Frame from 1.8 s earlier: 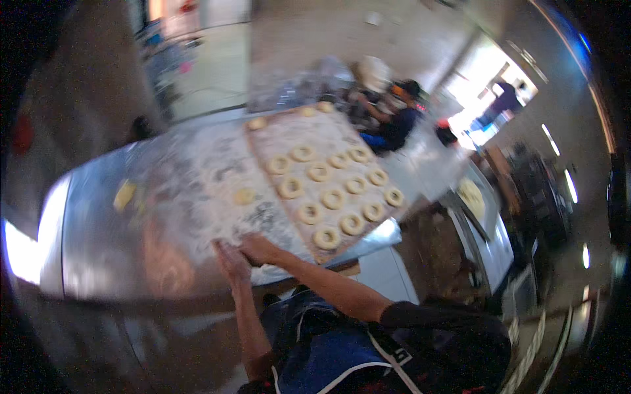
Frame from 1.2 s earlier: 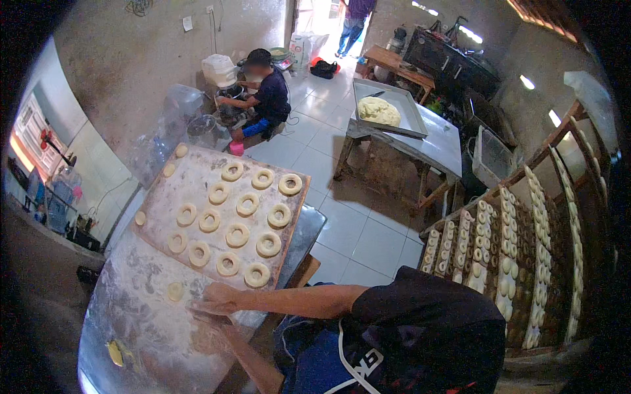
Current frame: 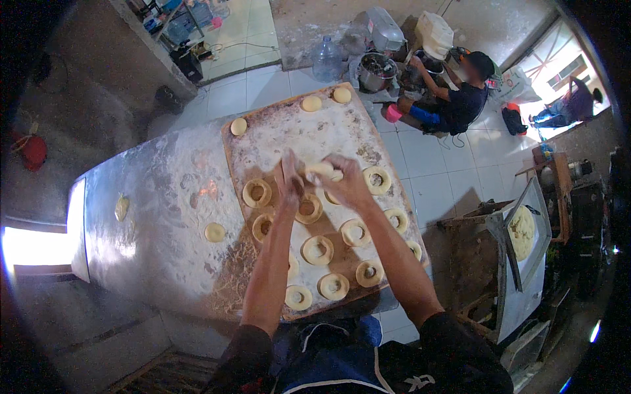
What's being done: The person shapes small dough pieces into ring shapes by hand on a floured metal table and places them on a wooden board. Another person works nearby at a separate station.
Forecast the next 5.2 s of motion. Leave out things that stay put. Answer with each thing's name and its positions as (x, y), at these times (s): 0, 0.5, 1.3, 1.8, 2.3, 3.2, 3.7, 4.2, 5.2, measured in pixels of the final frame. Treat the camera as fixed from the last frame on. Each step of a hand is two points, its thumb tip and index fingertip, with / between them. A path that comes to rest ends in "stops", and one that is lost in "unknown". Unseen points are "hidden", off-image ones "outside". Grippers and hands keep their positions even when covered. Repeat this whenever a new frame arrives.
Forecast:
dough ring: (320, 170) (324, 157) stops
dough ring: (334, 194) (342, 192) (288, 261) (292, 274) (313, 262) (343, 197) stops
dough piece: (214, 232) (214, 232) (214, 232) (214, 232) (214, 232) (214, 232) (214, 232) (227, 257) (211, 287)
left hand: (292, 156)/(295, 155) (314, 162)/(313, 151) (254, 245)/(265, 244) (265, 260)/(274, 255) (300, 243)/(312, 248) (336, 188)/(326, 183) (210, 231)/(199, 226) (218, 269)/(219, 261) (194, 291)/(193, 280)
right hand: (315, 172)/(324, 170) (350, 182)/(356, 172) (284, 264)/(284, 263) (286, 276)/(291, 285) (316, 258)/(325, 272) (362, 213)/(369, 197) (329, 227)/(330, 213) (230, 264)/(231, 251) (211, 267)/(215, 279)

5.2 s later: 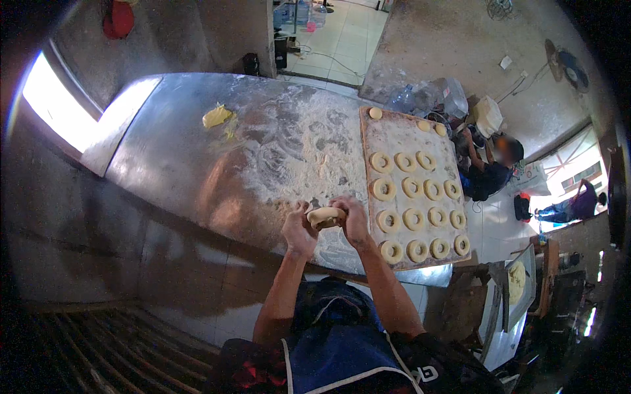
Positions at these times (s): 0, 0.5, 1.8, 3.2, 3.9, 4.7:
dough piece: (325, 216) (331, 216) (415, 195) (446, 163) stops
dough piece: (424, 125) (424, 125) (424, 125) (425, 139) (300, 197) (301, 213)
dough piece: (441, 129) (441, 129) (441, 129) (434, 130) (338, 188) (342, 186)
left hand: (307, 213)/(309, 203) (313, 198)/(321, 209) (409, 176)/(407, 183) (427, 142)/(419, 124) (300, 201)/(290, 190) (297, 215)/(284, 203)
right hand: (342, 196)/(332, 211) (337, 201)/(327, 220) (428, 185)/(421, 196) (432, 130)/(435, 125) (335, 197)/(336, 182) (305, 225)/(300, 196)

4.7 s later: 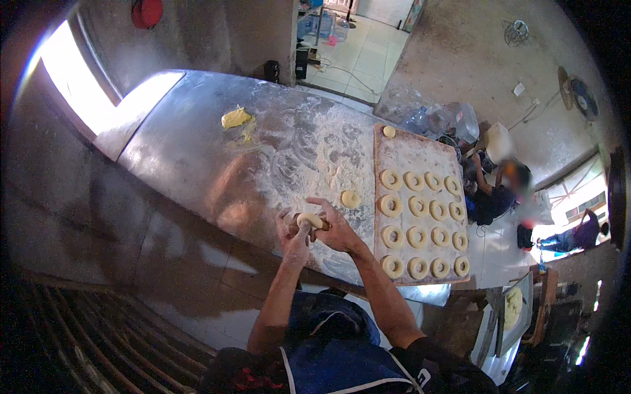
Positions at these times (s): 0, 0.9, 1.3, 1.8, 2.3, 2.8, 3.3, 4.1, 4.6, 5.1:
dough piece: (310, 220) (326, 233) (339, 228) (365, 218) (389, 207) (397, 189) (397, 155) (389, 153) stops
dough piece: (350, 199) (350, 199) (350, 199) (350, 199) (350, 199) (350, 199) (350, 199) (350, 199) (347, 200) (329, 219)
left hand: (305, 222)/(294, 208) (316, 218)/(320, 225) (321, 215)/(326, 222) (344, 205)/(352, 209) (371, 191)/(377, 194) (378, 181)/(383, 179) (374, 142)/(373, 145) (356, 154)/(347, 146) (293, 227)/(285, 219) (326, 225)/(325, 213)
right hand: (312, 232)/(311, 203) (326, 220)/(323, 239) (345, 214)/(336, 230) (368, 210)/(365, 222) (388, 198)/(383, 210) (400, 178)/(396, 195) (398, 158)/(399, 161) (395, 213)/(397, 199) (350, 202)/(356, 196) (334, 226)/(335, 211)

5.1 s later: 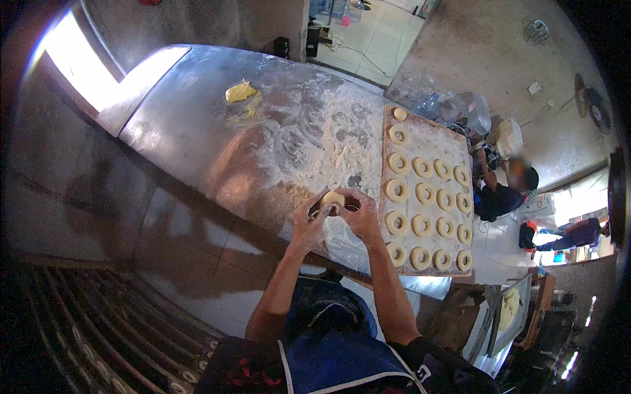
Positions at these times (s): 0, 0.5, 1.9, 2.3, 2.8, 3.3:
dough piece: (332, 200) (321, 206) (376, 201) (391, 195) (415, 184) (430, 153)
left hand: (329, 206)/(328, 193) (314, 204)/(317, 195) (365, 180)/(369, 187) (362, 176)/(375, 182) (399, 166)/(398, 170) (415, 137)/(416, 138)
right hand: (337, 208)/(339, 192) (324, 219)/(321, 189) (384, 188)/(366, 201) (388, 196)/(388, 196) (423, 171)/(417, 190) (435, 143)/(427, 157)

